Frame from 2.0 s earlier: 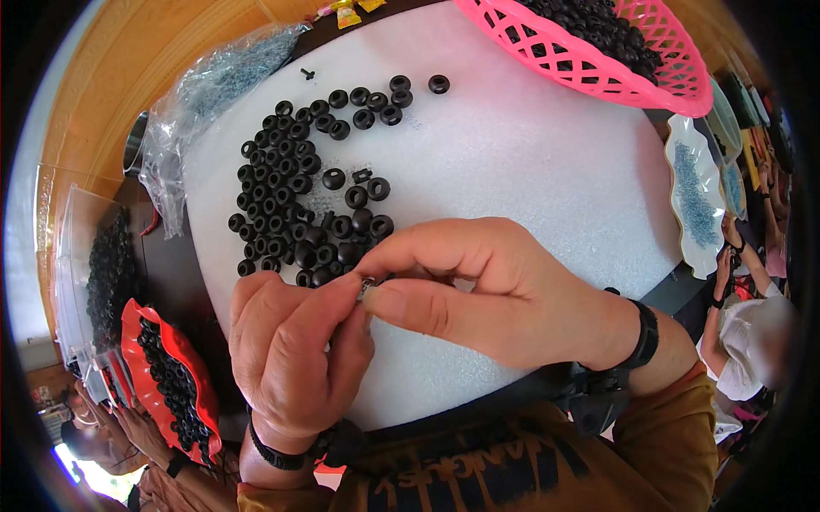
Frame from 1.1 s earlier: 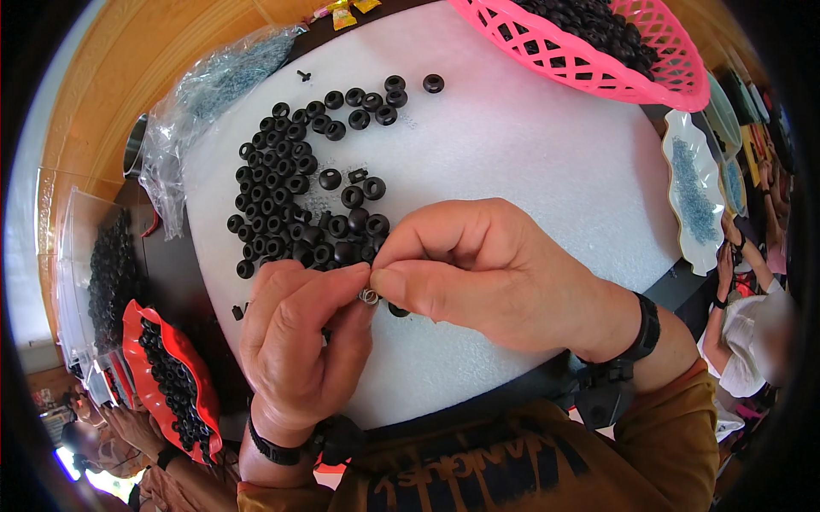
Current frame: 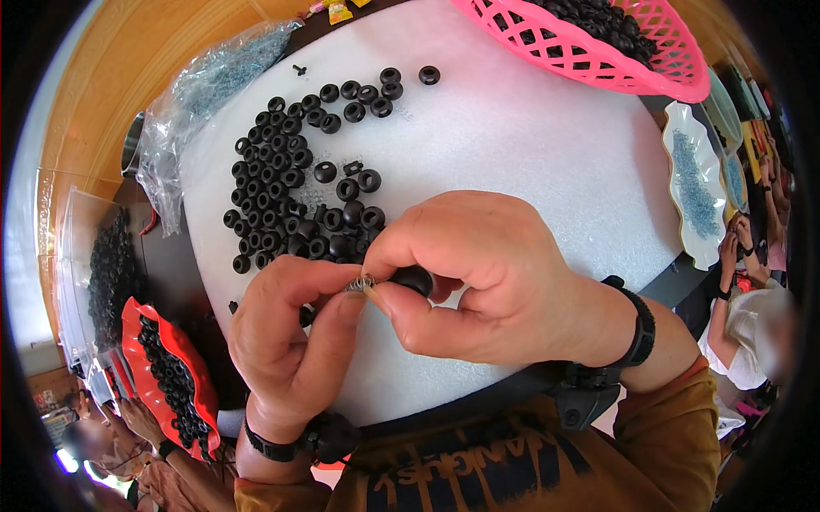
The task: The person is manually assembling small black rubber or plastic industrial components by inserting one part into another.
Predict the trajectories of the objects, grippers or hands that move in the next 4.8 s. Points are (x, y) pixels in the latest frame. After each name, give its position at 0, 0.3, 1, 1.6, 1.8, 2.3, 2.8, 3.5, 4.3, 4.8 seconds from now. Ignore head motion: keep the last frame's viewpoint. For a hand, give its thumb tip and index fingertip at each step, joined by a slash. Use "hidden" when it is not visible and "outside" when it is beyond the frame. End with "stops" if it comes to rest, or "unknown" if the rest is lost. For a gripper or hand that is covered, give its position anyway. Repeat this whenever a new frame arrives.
small metal coil spring: (357, 284) (347, 277) (332, 270) (364, 283) (370, 283) (364, 282) (365, 270) (365, 248) (375, 209) (382, 184)
round black cord-lock housing: (411, 282) (412, 284) (433, 184) (381, 260) (379, 271) (371, 270) (367, 272) (374, 251) (383, 216) (390, 193)
left hand: (348, 292)/(345, 274) (330, 290)/(332, 278) (328, 287)/(317, 268) (351, 291)/(337, 275) (360, 289)/(349, 277) (362, 288)/(346, 269) (354, 293)/(344, 277) (342, 296)/(328, 267) (370, 313)/(364, 302) (366, 303)/(360, 287)
right hand: (388, 292)/(380, 279) (391, 291)/(384, 284) (412, 202)/(422, 196) (390, 229)/(357, 246) (390, 263)/(359, 258) (382, 268)/(356, 258) (379, 258)/(344, 255) (392, 257)/(359, 235) unknown

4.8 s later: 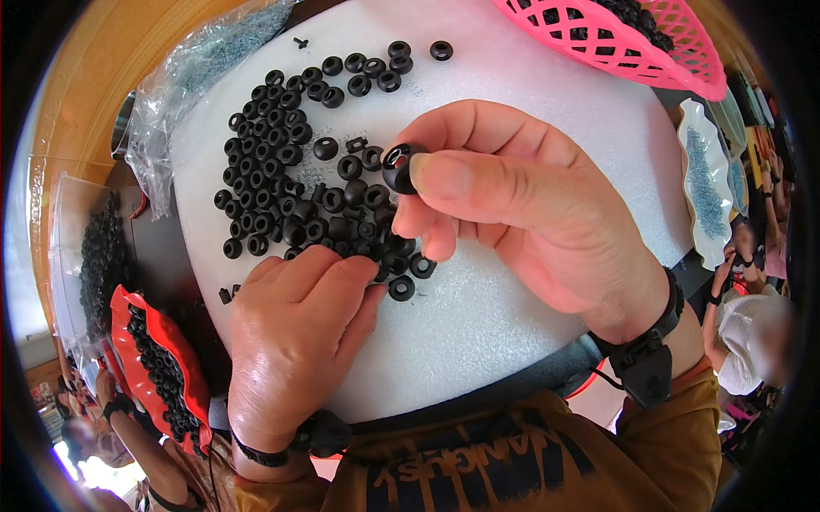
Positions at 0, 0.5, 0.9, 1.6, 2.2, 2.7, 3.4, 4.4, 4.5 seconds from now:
small metal coil spring: (396, 157) (384, 185) (379, 232) (372, 259) (371, 271) (374, 272) hidden hidden hidden
round black cord-lock housing: (405, 168) (393, 193) (389, 235) (383, 258) (381, 270) stops
black cord-lock plunger: hidden (370, 272) (354, 283) (315, 272) (344, 281) (360, 276) (370, 281) (361, 272) (356, 270)
left hand: (368, 290)/(362, 272) (368, 292)/(363, 259) (352, 310)/(335, 256) (324, 293)/(311, 237) (346, 302)/(336, 247) (346, 291)/(345, 245) (350, 290)/(355, 243) (336, 283)/(346, 233) (341, 284)/(340, 235)
right hand: (433, 160)/(391, 149) (422, 188)/(381, 171) (415, 246)/(379, 209) (415, 275)/(376, 233) (406, 295)/(373, 250) (403, 300)/(375, 253) (399, 307)/(385, 267) (396, 299)/(391, 272) (395, 299)/(385, 271)

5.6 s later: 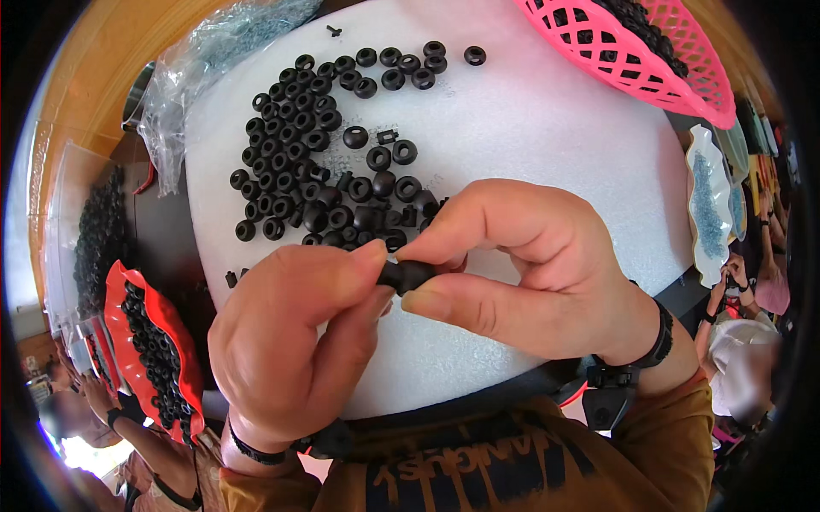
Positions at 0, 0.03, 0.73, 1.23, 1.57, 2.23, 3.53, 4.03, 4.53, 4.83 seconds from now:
round black cord-lock housing: (415, 276) (416, 276) (413, 275) (417, 279) (419, 279) (416, 276) (412, 298) (416, 293) stops
black cord-lock plunger: (391, 274) (390, 273) (389, 274) (400, 280) (401, 275) (403, 268) (404, 292) (398, 276) stops
left hand: (369, 282)/(367, 249) (372, 283)/(366, 248) (368, 290)/(373, 244) (373, 295)/(379, 244) (372, 295)/(381, 246) (398, 302)/(391, 240) (419, 300)/(382, 256) (404, 302)/(390, 245) (376, 291)/(388, 235) (384, 296)/(387, 252)
right hand: (425, 310)/(409, 274) (424, 309)/(409, 272) (426, 302)/(411, 269) (426, 302)/(416, 279) (429, 307)/(417, 275) (433, 283)/(417, 268) (433, 297)/(417, 283) (430, 283)/(402, 313) (442, 296)/(406, 302) (439, 292)/(403, 299)

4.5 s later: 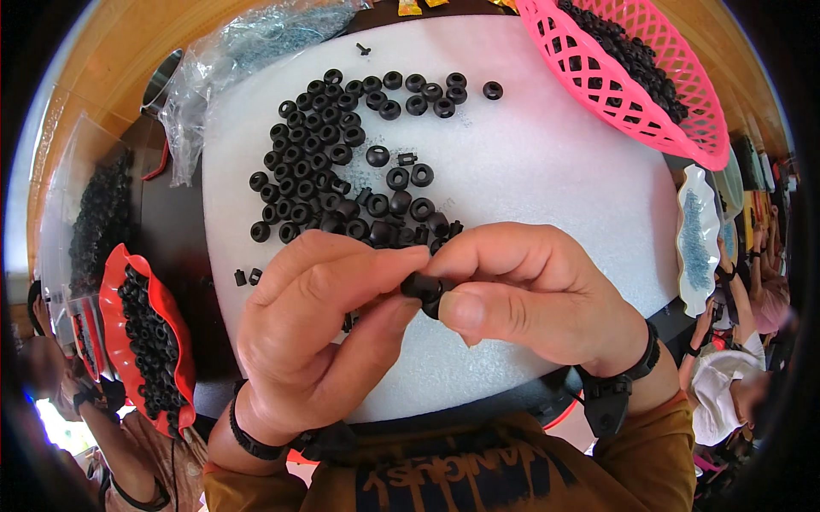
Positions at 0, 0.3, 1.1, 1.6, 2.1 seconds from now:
black cord-lock plunger: (419, 285) (420, 288) (411, 297) (398, 299) (404, 300)
left hand: (392, 298)/(414, 247) (399, 303)/(412, 262) (382, 310)/(399, 269) (386, 310)/(385, 276) (385, 305)/(392, 275)
right hand: (460, 302)/(423, 307) (457, 299)/(421, 305) (441, 322)/(420, 310) (439, 326)/(421, 315) (434, 345)/(419, 303)

